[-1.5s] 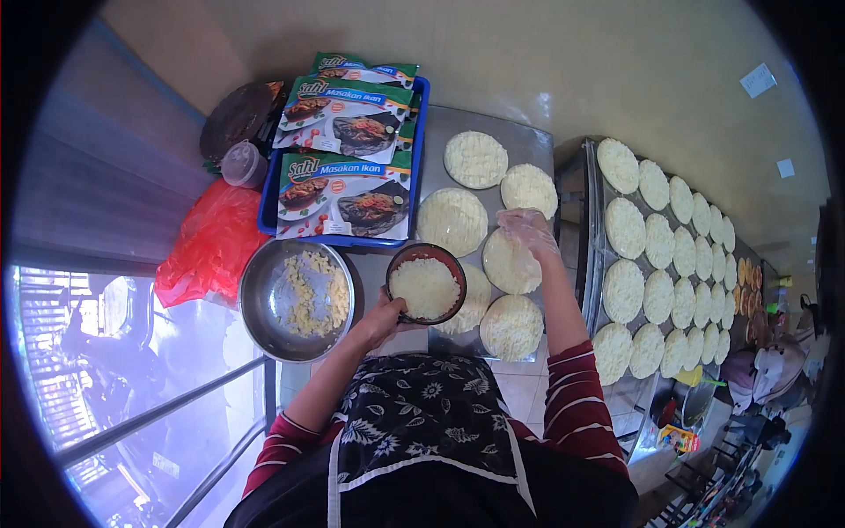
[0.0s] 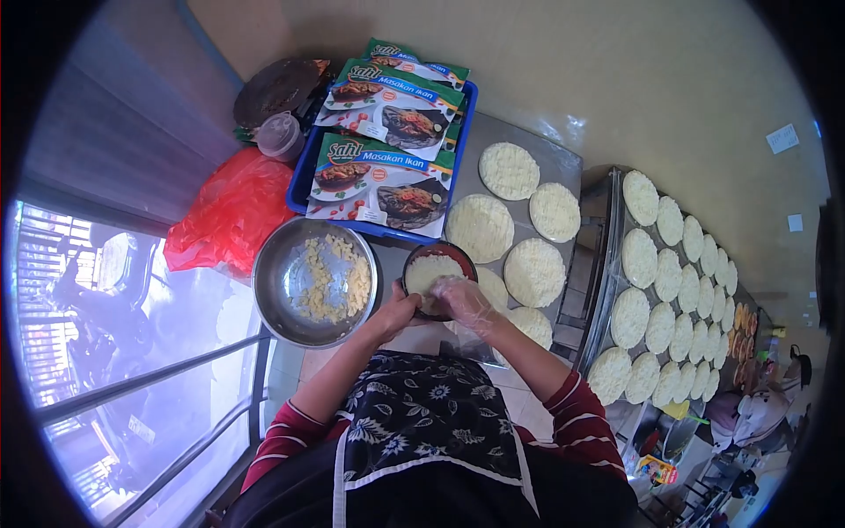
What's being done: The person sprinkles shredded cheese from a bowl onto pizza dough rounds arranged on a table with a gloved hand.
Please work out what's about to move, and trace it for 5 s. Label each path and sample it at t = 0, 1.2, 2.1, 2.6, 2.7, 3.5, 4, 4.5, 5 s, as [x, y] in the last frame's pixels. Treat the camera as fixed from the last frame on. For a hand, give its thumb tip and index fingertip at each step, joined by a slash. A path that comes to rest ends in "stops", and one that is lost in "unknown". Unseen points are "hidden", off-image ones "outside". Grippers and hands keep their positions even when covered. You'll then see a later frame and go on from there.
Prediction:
left hand: [420, 302]/[408, 281] [407, 301]/[401, 284] [415, 302]/[406, 287] [422, 305]/[414, 283] [426, 303]/[418, 282] [412, 303]/[409, 285] [408, 300]/[406, 284] [414, 302]/[406, 287] [432, 297]/[427, 280]
right hand: [439, 303]/[432, 295] [465, 214]/[460, 210] [451, 274]/[444, 267] [434, 297]/[428, 292] [437, 290]/[432, 284] [511, 224]/[508, 221] [497, 236]/[491, 233] [442, 280]/[438, 270] [461, 263]/[454, 257]

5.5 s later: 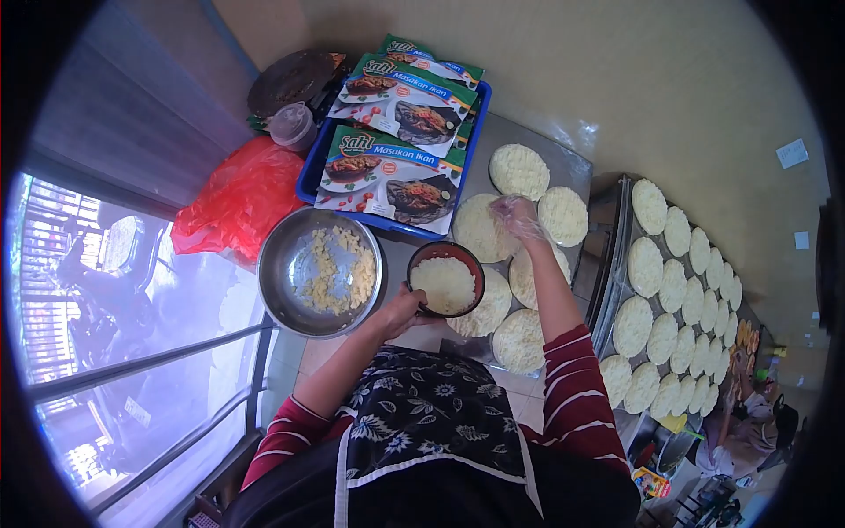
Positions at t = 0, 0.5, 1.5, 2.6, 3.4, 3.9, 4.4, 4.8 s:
red and black bowl of shredded cheese: [445, 280] [439, 280] [484, 275] [502, 225] [501, 231] [514, 235] [525, 238] [540, 233]
left hand: [426, 300]/[425, 281] [418, 300]/[417, 280] [464, 284]/[458, 263] [486, 238]/[479, 226] [484, 246]/[480, 230] [498, 248]/[488, 232] [509, 250]/[495, 232] [525, 243]/[515, 227]
right hand: [494, 214]/[491, 208] [499, 225]/[498, 224] [475, 284]/[469, 272] [568, 191]/[568, 189] [558, 220]/[555, 215] [568, 226]/[567, 221] [521, 254]/[517, 248] [553, 231]/[550, 219]

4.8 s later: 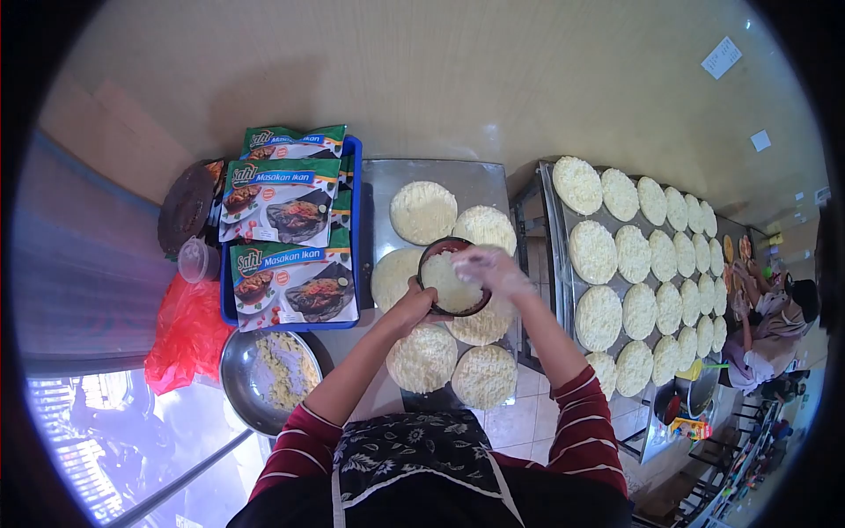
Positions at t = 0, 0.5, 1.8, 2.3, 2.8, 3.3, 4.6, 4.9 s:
red and black bowl of shredded cheese: [454, 277] [437, 273] [451, 279] [455, 279] [431, 283] [419, 286] [413, 278] [407, 268]
left hand: [438, 297]/[428, 278] [421, 294]/[415, 281] [432, 301]/[422, 284] [440, 298]/[431, 281] [416, 305]/[409, 291] [402, 307]/[399, 294] [398, 303]/[391, 283] [395, 293]/[386, 274]
right hand: [463, 274]/[456, 261] [490, 224]/[489, 221] [447, 309]/[438, 302] [501, 228]/[497, 222] [511, 235]/[510, 231] [498, 245]/[496, 244] [406, 294]/[401, 285] [429, 211]/[427, 204]

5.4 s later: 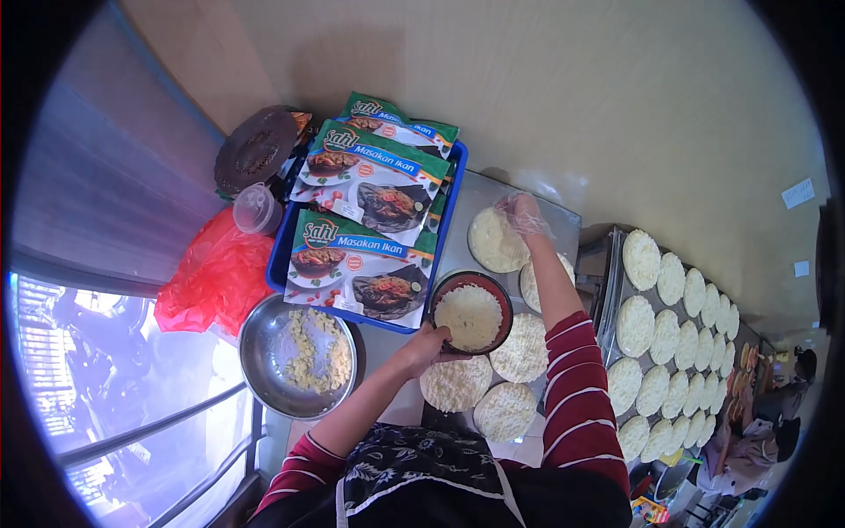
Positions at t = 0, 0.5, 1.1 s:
right hand: [503, 209]/[499, 204] [484, 230]/[486, 228] [491, 260]/[490, 257]

